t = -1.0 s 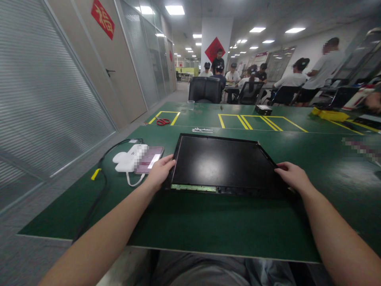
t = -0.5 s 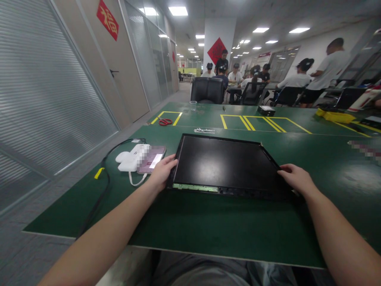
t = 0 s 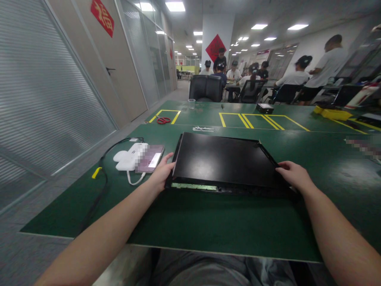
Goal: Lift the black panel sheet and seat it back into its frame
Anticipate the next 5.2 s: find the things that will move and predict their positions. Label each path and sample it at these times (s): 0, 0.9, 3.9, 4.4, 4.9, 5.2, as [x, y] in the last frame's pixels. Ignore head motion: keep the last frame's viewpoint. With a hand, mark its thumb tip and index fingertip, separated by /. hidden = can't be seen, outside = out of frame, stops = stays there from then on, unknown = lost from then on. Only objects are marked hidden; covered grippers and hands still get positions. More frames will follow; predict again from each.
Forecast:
black panel sheet: [222, 160] [223, 159] [302, 153] [298, 150] [293, 147] [270, 147]
left hand: [183, 159]/[174, 153] [186, 165]/[185, 154] [190, 180]/[191, 170] [190, 180]/[191, 170] [190, 178]/[191, 169] [186, 173]/[189, 167]
right hand: [276, 168]/[276, 167] [276, 168]/[275, 166] [309, 166]/[320, 164] unknown

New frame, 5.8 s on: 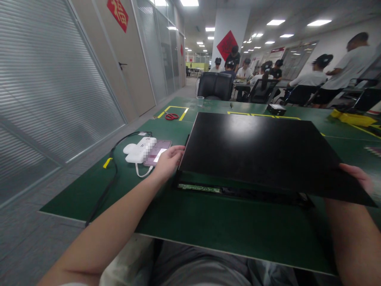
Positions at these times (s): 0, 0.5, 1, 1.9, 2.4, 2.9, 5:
black panel sheet: [257, 153] [239, 155] [224, 153] [229, 159] [230, 160] [230, 161] [231, 164]
left hand: [186, 152]/[187, 150] [181, 150]/[182, 144] [177, 148]/[176, 140] [184, 157]/[180, 149] [187, 159]/[183, 151] [188, 160]/[185, 153] [190, 168]/[189, 161]

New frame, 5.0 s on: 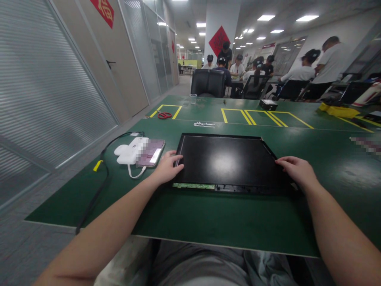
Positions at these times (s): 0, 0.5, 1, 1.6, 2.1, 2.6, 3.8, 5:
black panel sheet: [225, 160] [225, 161] [223, 162] [221, 157] [221, 157] [223, 155] [224, 153] [231, 141]
left hand: [184, 166]/[183, 159] [178, 161]/[180, 155] [177, 162]/[177, 160] [176, 156]/[177, 151] [181, 154]/[171, 148] [186, 153]/[176, 146] [183, 154]/[190, 140] [170, 154]/[175, 129]

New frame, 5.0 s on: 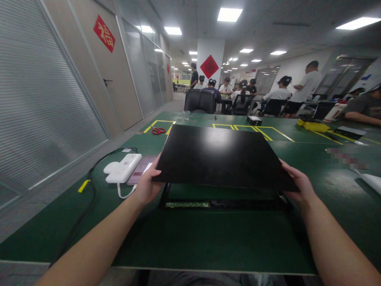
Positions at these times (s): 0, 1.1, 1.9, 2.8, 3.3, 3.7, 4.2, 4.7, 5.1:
black panel sheet: [221, 156] [267, 154] [284, 159] [273, 157] [266, 155] [235, 163] [212, 166] [207, 167] [204, 166]
left hand: [163, 171]/[168, 147] [186, 203]/[191, 175] [185, 215]/[194, 186] [186, 215]/[194, 188] [183, 182]/[184, 166] [164, 159]/[175, 159] [167, 167]/[172, 155] [168, 166]/[172, 154] [162, 164]/[165, 153]
right hand: [279, 167]/[274, 160] [291, 167]/[294, 162] [297, 170]/[302, 168] unknown

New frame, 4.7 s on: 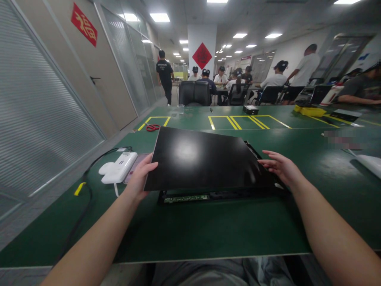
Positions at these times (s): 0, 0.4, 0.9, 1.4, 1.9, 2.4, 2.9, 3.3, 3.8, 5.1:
black panel sheet: [204, 160] [201, 159] [210, 163] [213, 163] [214, 166] [215, 165] [215, 165] [215, 164] [215, 167] [215, 168]
left hand: [162, 163]/[166, 150] [155, 161]/[159, 149] [171, 168]/[173, 156] [175, 170]/[177, 155] [177, 173]/[179, 160] [177, 172]/[175, 160] [177, 172]/[176, 161] [174, 168]/[173, 158] [174, 174]/[172, 166] [173, 175]/[173, 162]
right hand: [267, 157]/[263, 152] [267, 154]/[262, 153] [265, 159]/[267, 158] [266, 159]/[267, 159] [265, 162]/[264, 163] stops

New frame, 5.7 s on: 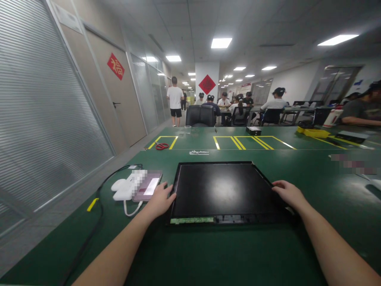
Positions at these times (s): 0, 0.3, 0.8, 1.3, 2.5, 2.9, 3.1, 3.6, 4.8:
black panel sheet: [220, 189] [220, 189] [219, 186] [217, 184] [218, 183] [218, 181] [221, 177] [227, 174] hidden
left hand: [174, 194]/[175, 189] [172, 194]/[176, 189] [176, 185]/[178, 179] [173, 184]/[172, 176] [176, 182]/[181, 177] [178, 187]/[182, 175] [177, 188]/[181, 173] [169, 183]/[176, 171] [188, 204]/[187, 188]
right hand: [273, 187]/[272, 186] [273, 188]/[271, 186] [274, 187]/[270, 186] [273, 187]/[269, 186] [272, 188]/[269, 185] [269, 185]/[267, 184] [267, 182]/[267, 183] [283, 174]/[274, 176] unknown

